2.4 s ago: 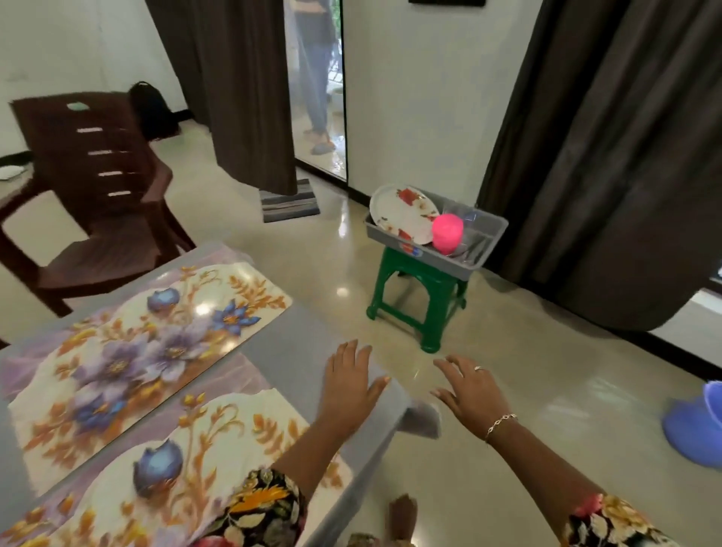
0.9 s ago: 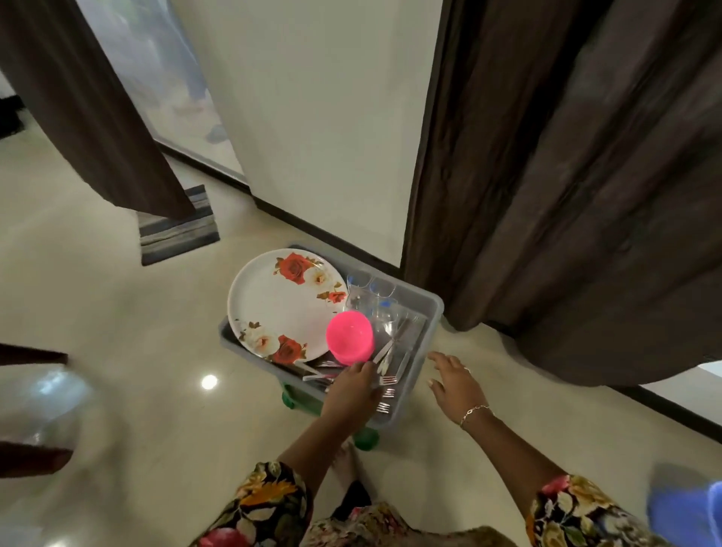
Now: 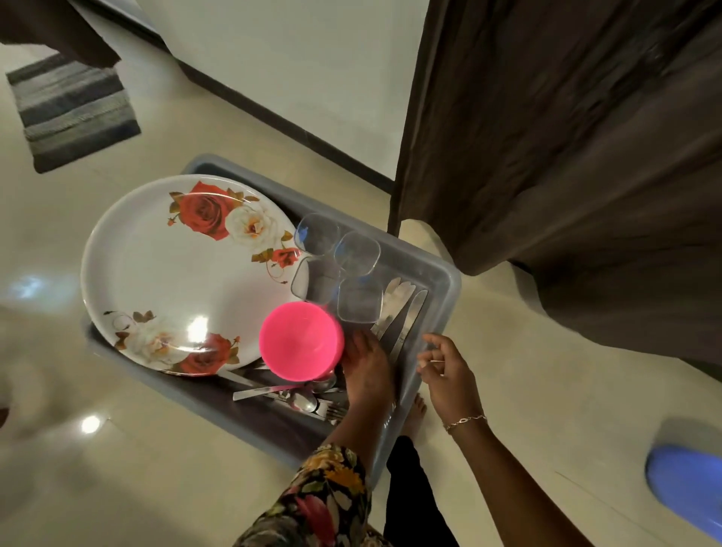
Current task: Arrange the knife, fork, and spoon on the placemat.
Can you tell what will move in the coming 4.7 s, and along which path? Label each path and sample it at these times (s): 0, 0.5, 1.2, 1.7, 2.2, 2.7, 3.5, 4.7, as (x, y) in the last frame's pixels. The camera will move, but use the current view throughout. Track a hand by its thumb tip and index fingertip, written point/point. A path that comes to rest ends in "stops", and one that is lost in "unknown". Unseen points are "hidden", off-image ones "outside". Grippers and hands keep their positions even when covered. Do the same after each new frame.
silver table knife: (391, 316) (395, 320) (397, 314) (412, 323) (386, 309) outside hidden hidden
left hand: (381, 362)/(362, 333) (379, 352)/(371, 343) (385, 346)/(383, 346) (401, 355)/(400, 358) (395, 390)/(413, 431) outside unknown
right hand: (422, 361)/(419, 338) (421, 355)/(418, 333) (420, 349)/(417, 331) (436, 346)/(430, 327) (363, 332)/(343, 361) outside unknown

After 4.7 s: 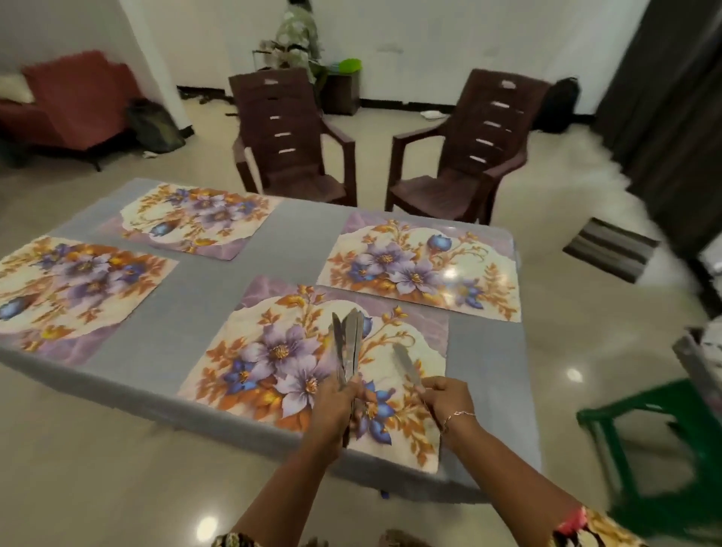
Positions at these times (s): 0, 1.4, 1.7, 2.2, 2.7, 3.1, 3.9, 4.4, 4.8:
silver table knife: (415, 378) (409, 376) (401, 368) (413, 375) (410, 389) (413, 399) (409, 392) stops
silver table knife: hidden hidden hidden hidden hidden hidden hidden (153, 352) (20, 340)
silver table knife: (346, 361) (327, 356) (323, 357) (315, 358) (312, 364) (312, 364) (277, 356) (112, 360) outside
left hand: (358, 378)/(367, 388) (327, 372)/(335, 378) (324, 370)/(327, 385) (309, 374)/(312, 393) (306, 374)/(311, 393) (306, 376)/(312, 394) (282, 372)/(287, 383) (129, 373)/(139, 368) outside/(6, 347)
right hand: (416, 393)/(412, 389) (378, 399)/(404, 371) (360, 405)/(408, 376) (383, 409)/(411, 410) (402, 391)/(418, 362) (404, 418)/(413, 397) (357, 406)/(359, 390) (140, 372)/(132, 374) (0, 346)/outside

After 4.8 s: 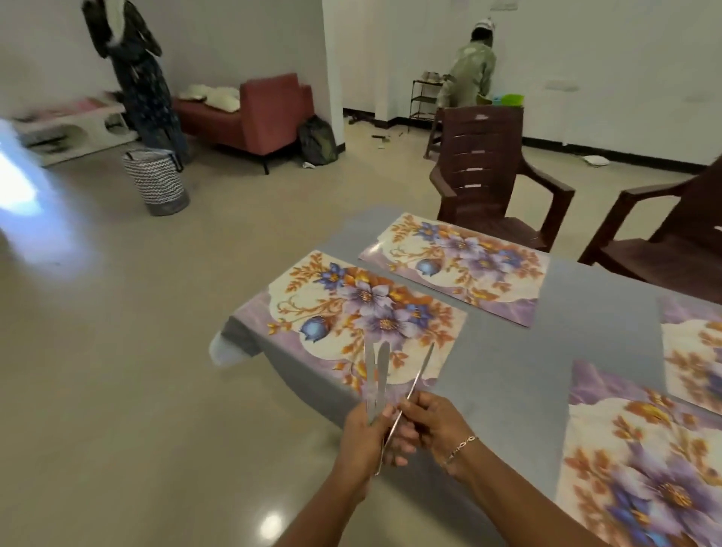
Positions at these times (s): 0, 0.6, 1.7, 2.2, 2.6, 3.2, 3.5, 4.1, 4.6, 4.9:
silver table knife: (407, 400) (409, 368) (418, 360) (419, 358) (413, 358) (406, 368) stops
silver table knife: hidden hidden hidden hidden hidden hidden hidden (238, 211) (294, 193) (340, 178)
silver table knife: (376, 389) (347, 317) (359, 299) (356, 300) (346, 305) (318, 296) (268, 281) (232, 210) (265, 179) (317, 157)
left hand: (396, 400)/(412, 412) (350, 334)/(355, 337) (357, 314)/(356, 319) (350, 310)/(354, 316) (339, 316)/(343, 323) (307, 307)/(316, 313) (260, 294)/(265, 297) (228, 219)/(231, 220) (260, 188)/(260, 185) (310, 164)/(315, 162)
right hand: (395, 405)/(396, 415) (404, 361)/(407, 367) (413, 359)/(419, 366) (372, 387)/(397, 371) (368, 373)/(402, 363) (340, 353)/(337, 349) (276, 323)/(264, 313) (228, 218)/(227, 218) (294, 196)/(290, 191) (337, 182)/(333, 179)

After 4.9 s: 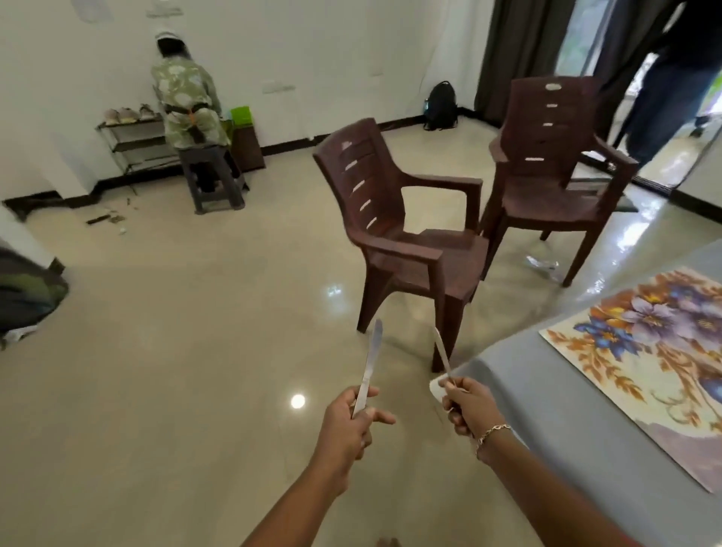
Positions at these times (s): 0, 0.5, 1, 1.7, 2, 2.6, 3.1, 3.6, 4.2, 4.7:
silver table knife: (450, 378) (472, 291) (500, 252) (602, 294) (632, 305) (651, 320) (650, 326) (653, 326) (681, 272) (673, 247)
silver table knife: (367, 381) (410, 259) (471, 223) (619, 251) (684, 283) (719, 309) (712, 296) (700, 305) (705, 267) outside
left hand: (370, 410)/(380, 396) (413, 281)/(419, 277) (474, 249)/(477, 243) (597, 286)/(606, 284) (654, 320)/(667, 321) (690, 339)/(686, 334) (689, 327)/(690, 326) (679, 330)/(677, 338) (676, 296)/(675, 293) outside
right hand: (443, 388)/(441, 391) (481, 316)/(469, 309) (517, 297)/(506, 288) (582, 353)/(591, 346) (596, 364)/(613, 355) (611, 358)/(610, 371) (606, 360)/(602, 372) (607, 360)/(604, 373) (637, 326)/(642, 319) outside

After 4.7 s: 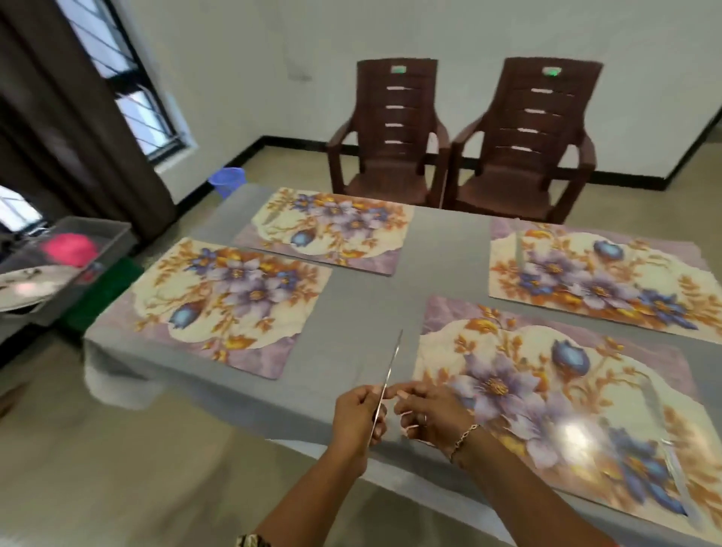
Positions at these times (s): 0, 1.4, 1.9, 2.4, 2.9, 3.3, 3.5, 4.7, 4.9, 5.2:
silver table knife: (385, 386) (265, 316) (263, 323) (275, 296) (276, 296) (260, 324) stops
left hand: (376, 390)/(394, 399) (235, 323)/(241, 311) (231, 330)/(234, 303) (229, 343)/(233, 316) (224, 363)/(229, 331) (150, 329)/(155, 311) (65, 314)/(73, 310) (10, 243)/(18, 245) (30, 234)/(36, 238) (58, 236)/(65, 238)
right hand: (395, 399)/(385, 398) (267, 324)/(265, 324) (265, 328)/(265, 328) (247, 318)/(271, 322) (249, 323)/(277, 317) (173, 298)/(190, 298) (100, 290)/(121, 293) (53, 226)/(59, 226) (65, 220)/(69, 222) (89, 224)/(89, 227)

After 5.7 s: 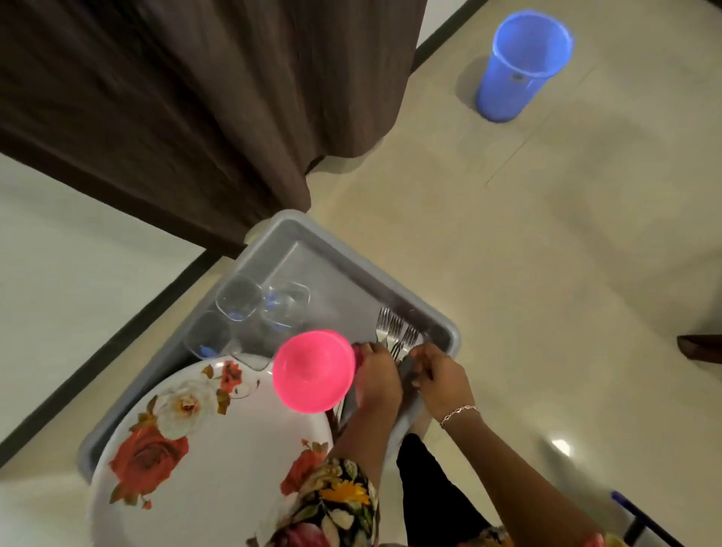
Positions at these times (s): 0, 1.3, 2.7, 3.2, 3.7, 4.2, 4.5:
bunch of silver forks: (394, 338) (396, 334) outside hidden hidden hidden outside
right hand: (426, 372)/(409, 356) (436, 357)/(423, 350) unknown

